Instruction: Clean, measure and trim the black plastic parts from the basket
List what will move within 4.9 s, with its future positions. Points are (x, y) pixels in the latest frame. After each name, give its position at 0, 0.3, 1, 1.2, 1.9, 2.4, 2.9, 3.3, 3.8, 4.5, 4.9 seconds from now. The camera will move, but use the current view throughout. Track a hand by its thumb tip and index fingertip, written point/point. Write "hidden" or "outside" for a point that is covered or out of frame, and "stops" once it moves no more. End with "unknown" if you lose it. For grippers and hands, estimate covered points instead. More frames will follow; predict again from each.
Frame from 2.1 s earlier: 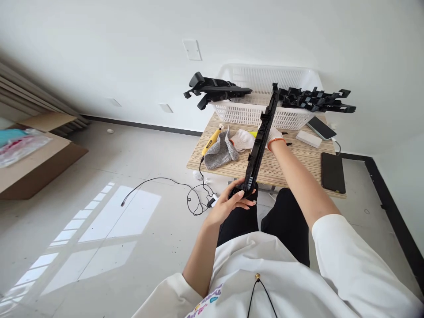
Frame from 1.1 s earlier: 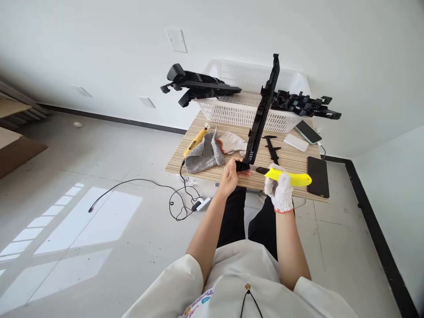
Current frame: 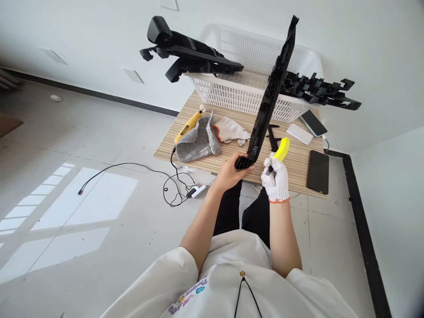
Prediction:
long black plastic part: (272, 95) (271, 96) (270, 97) (270, 98) (266, 94) (261, 92) (231, 87) (234, 87) (243, 87) (243, 95) (243, 93)
yellow utility knife: (280, 153) (284, 157) (282, 168) (282, 167) (270, 157) (263, 158) (262, 164) (261, 168) (265, 166) (268, 163) (268, 165)
left hand: (253, 168)/(247, 159) (252, 168)/(247, 159) (247, 159)/(245, 158) (250, 164)/(245, 157) (245, 159)/(240, 159) (242, 159)/(235, 158) (244, 161)/(237, 154) (242, 164)/(240, 153) (243, 166)/(240, 157) stops
right hand: (271, 158)/(271, 157) (261, 162)/(269, 160) (254, 166)/(261, 162) (254, 166)/(260, 163) (281, 153)/(279, 148) (262, 166)/(277, 147) unknown

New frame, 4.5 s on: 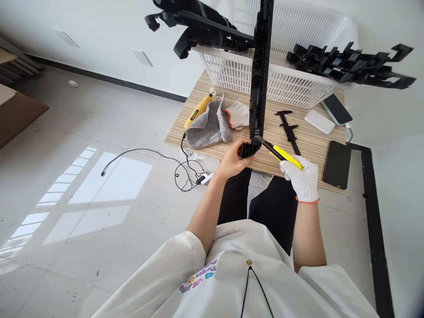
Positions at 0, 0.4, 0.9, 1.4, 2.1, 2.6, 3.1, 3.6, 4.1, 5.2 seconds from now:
long black plastic part: (260, 72) (260, 70) (262, 68) (261, 72) (262, 73) (263, 69) (265, 73) (266, 74) (267, 73) (256, 92)
left hand: (256, 155)/(252, 147) (257, 155)/(252, 147) (258, 154)/(253, 146) (260, 155)/(253, 146) (258, 156)/(253, 145) (256, 157)/(253, 147) (258, 157)/(253, 148) (257, 158)/(254, 148) (259, 157)/(254, 148) (258, 143)/(254, 146)

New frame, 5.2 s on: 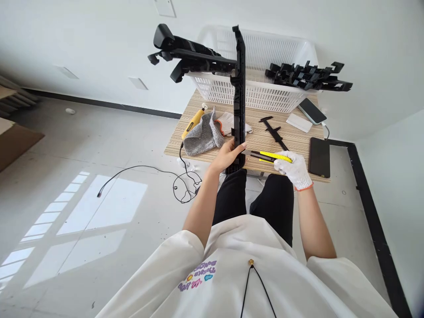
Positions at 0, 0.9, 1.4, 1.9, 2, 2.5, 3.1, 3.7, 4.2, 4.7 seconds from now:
long black plastic part: (240, 102) (240, 108) (235, 118) (237, 117) (237, 118) (232, 123) (232, 125) (234, 132) (233, 132) (236, 145)
yellow utility knife: (271, 156) (267, 160) (264, 161) (266, 155) (264, 162) stops
left hand: (247, 143)/(244, 147) (241, 137)/(241, 142) (243, 145)/(238, 130) (242, 142)/(240, 139) (242, 144)/(239, 139) (242, 141)/(239, 141) (240, 141)/(239, 141) (241, 141)/(240, 142) (243, 142)/(239, 144) (244, 146)/(240, 146)

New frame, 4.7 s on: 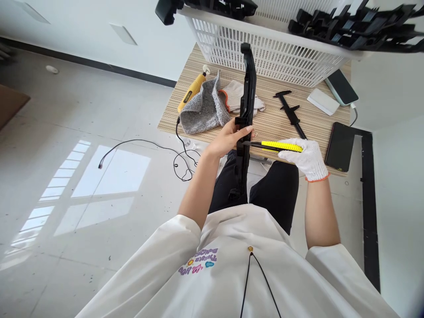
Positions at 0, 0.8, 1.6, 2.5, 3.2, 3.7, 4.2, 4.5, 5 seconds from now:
long black plastic part: (245, 125) (245, 129) (244, 135) (241, 141) (244, 140) (248, 141) (246, 141) (244, 140) (240, 141)
yellow utility knife: (277, 146) (278, 144) (276, 145) (274, 133) (283, 122) (281, 122) (283, 120) (277, 127) (281, 122)
left hand: (255, 128)/(249, 127) (255, 130)/(254, 121) (251, 126)/(252, 120) (260, 94)/(258, 107) (261, 85)/(263, 100) (267, 87)/(266, 77) unknown
right hand: (277, 154)/(276, 145) (276, 155)/(276, 145) (278, 154)/(277, 144) (281, 141)/(279, 134) (286, 131)/(285, 129) (283, 133)/(284, 130) (285, 130)/(286, 127) (282, 132)/(283, 129) (282, 131)/(283, 129)

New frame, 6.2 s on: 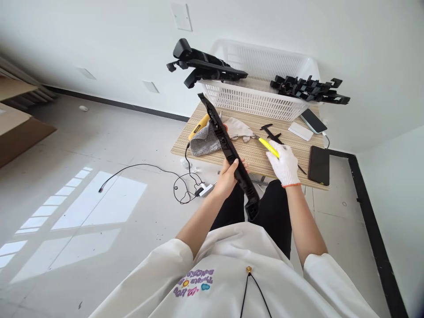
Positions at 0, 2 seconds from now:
long black plastic part: (231, 155) (255, 128)
left hand: (240, 159)/(238, 159) (231, 195)/(232, 203)
right hand: (268, 152)/(271, 141) (321, 120)/(319, 120)

